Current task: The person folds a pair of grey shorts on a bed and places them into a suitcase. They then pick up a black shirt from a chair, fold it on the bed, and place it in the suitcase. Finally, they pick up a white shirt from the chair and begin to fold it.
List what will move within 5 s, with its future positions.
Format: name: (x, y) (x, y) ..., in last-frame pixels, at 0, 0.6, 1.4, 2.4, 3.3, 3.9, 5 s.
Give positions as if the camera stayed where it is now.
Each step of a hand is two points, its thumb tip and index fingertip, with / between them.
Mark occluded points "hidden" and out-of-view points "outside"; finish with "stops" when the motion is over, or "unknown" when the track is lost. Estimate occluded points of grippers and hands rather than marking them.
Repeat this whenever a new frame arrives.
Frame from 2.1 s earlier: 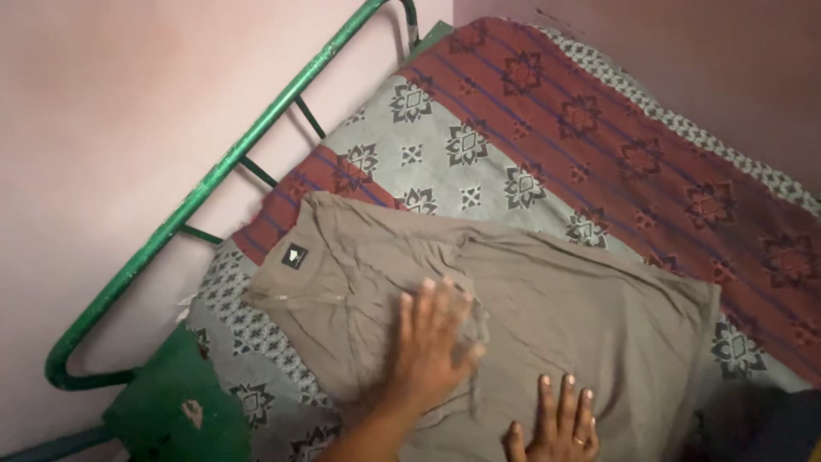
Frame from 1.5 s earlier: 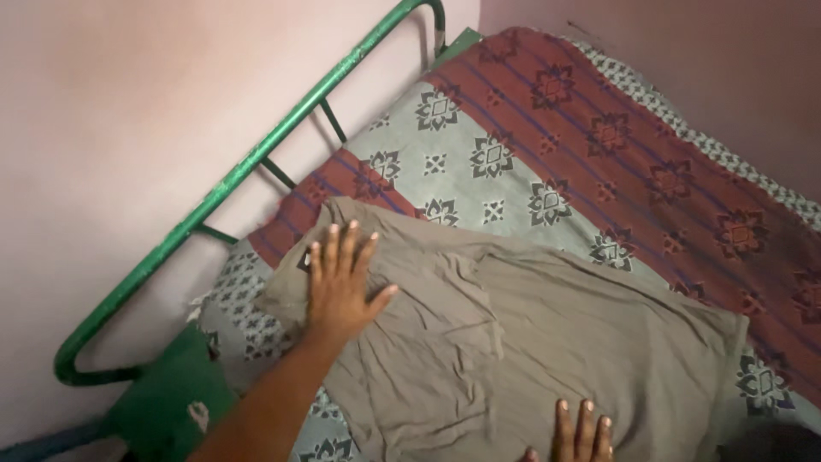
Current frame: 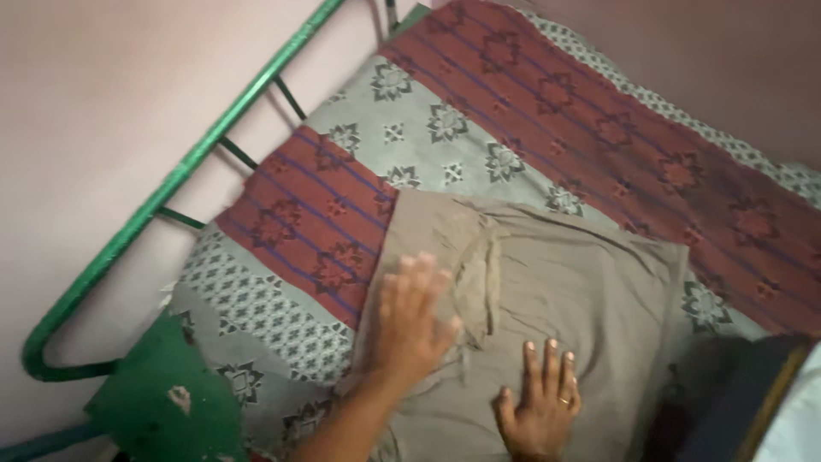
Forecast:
grey-brown shirt: (520, 321) (518, 320) (536, 327) (542, 325) (464, 328) (449, 340) (476, 295)
left hand: (462, 328)/(447, 280) (483, 310)/(470, 252) (495, 321)/(487, 294) (518, 424)/(501, 399) (382, 348)/(372, 329) (397, 382)/(360, 376) (424, 292)/(438, 230)
right hand: (504, 389)/(532, 345) (502, 389)/(530, 349) (538, 337)/(534, 319) (576, 320)/(621, 297) (432, 339)/(466, 299) (443, 233)/(449, 186) (585, 304)/(616, 268)

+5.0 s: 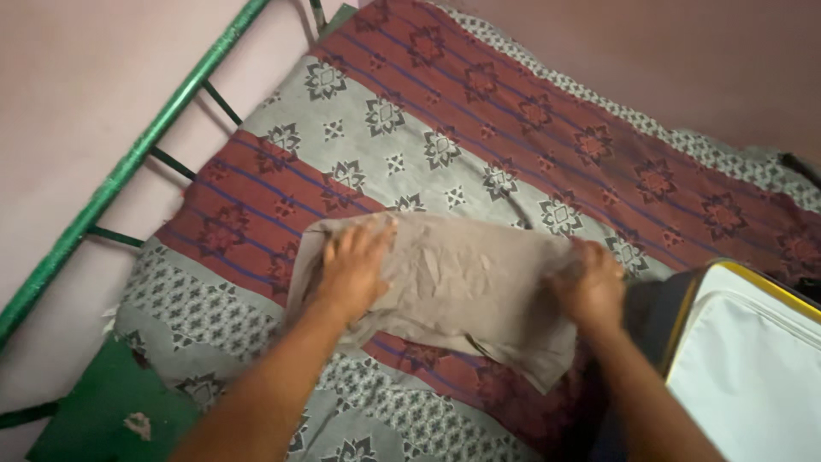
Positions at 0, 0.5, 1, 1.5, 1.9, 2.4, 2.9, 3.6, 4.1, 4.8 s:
grey-brown shirt: (443, 285) (443, 289) (446, 291) (437, 292) (434, 285) (434, 285) (434, 285) (472, 278) (492, 289) (474, 282)
left hand: (387, 290)/(394, 225) (321, 348)/(325, 328) (309, 305)/(313, 290) (432, 350)/(434, 300) (393, 343)/(371, 287) (475, 299)/(470, 255) (331, 247)/(298, 211) (422, 267)/(408, 265) (500, 291)/(501, 249) (495, 293)/(494, 247)
right hand: (545, 280)/(570, 242) (535, 372)/(528, 353) (571, 321)/(575, 320) (465, 335)/(467, 308) (518, 297)/(553, 266) (531, 294)/(563, 262) (536, 294)/(567, 264) (529, 298)/(559, 268) (528, 302)/(560, 271) (563, 303)/(598, 315)

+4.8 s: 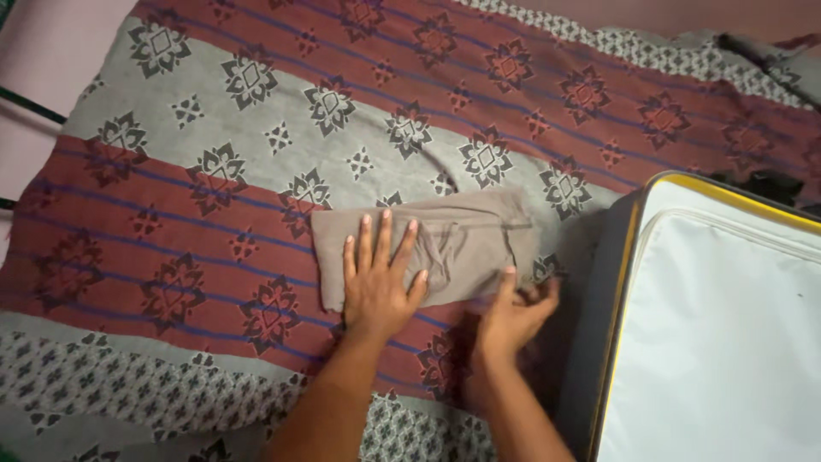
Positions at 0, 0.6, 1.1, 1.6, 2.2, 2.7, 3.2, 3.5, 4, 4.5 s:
grey-brown shirt: (430, 250) (386, 232) (396, 252) (403, 325) (586, 461) outside outside outside outside outside
left hand: (425, 274)/(412, 221) (387, 259)/(362, 218) (386, 288)/(375, 238) (337, 410)/(401, 357) outside unknown
right hand: (509, 268)/(553, 273) (384, 281)/(391, 239) (419, 260)/(440, 248) outside unknown

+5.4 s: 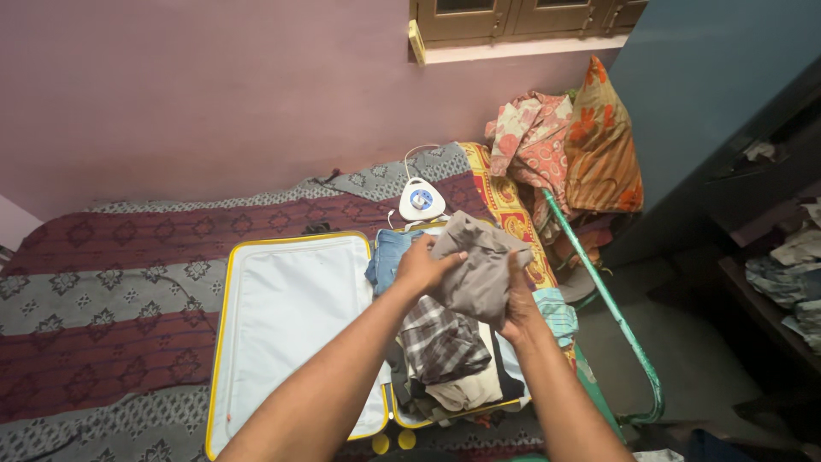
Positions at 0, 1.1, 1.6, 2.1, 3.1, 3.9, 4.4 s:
grey-brown shirt: (478, 269) (492, 332) (492, 292) (482, 256) (484, 262) (478, 259) (469, 260)
left hand: (465, 257)/(438, 247) (472, 329)/(454, 318) (473, 294)/(460, 291) (473, 259)/(459, 258) (479, 280)/(484, 261) (481, 271)/(476, 252) (519, 249)/(515, 221)
right hand: (512, 254)/(475, 253) (499, 320)/(497, 318) (504, 284)/(513, 274) (494, 244)/(507, 236) (492, 263)/(489, 252) (482, 268)/(492, 247) (531, 234)/(549, 217)

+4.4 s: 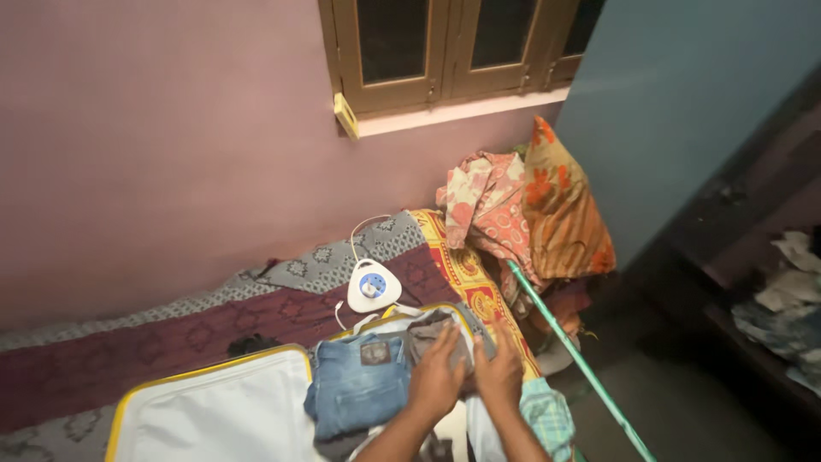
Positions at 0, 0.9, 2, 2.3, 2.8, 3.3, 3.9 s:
left hand: (463, 362)/(454, 325) outside outside outside outside outside outside
right hand: (476, 338)/(494, 315) outside outside outside outside outside outside

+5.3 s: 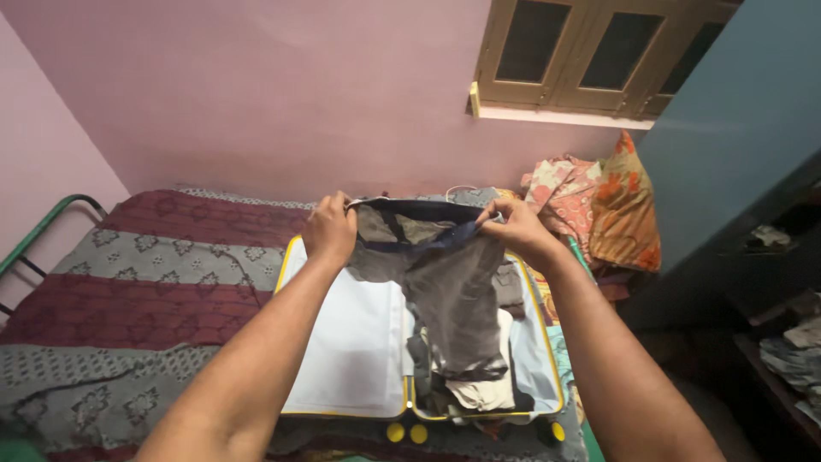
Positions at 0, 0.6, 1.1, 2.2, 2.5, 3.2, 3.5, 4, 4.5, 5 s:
white patterned shorts with navy waistband: (434, 272) (374, 283) (361, 288) (347, 335) (346, 337) (349, 302) (353, 260) (360, 240) (367, 238) (340, 243)
left hand: (352, 209)/(350, 202) (334, 241)/(340, 220) (279, 231)/(287, 226) (297, 411)/(283, 391) (284, 415)/(280, 390) (303, 274)/(300, 276) (299, 208)/(308, 215) (282, 188)/(291, 197) (287, 198)/(293, 201) (311, 165)/(319, 157)
right hand: (481, 227)/(477, 227) (438, 249)/(447, 243) (434, 231)/(428, 222) (412, 385)/(407, 381) (405, 382)/(405, 377) (417, 270)/(426, 274) (421, 196)/(422, 203) (443, 178)/(446, 191) (438, 172)/(433, 189) (353, 233)/(338, 239)

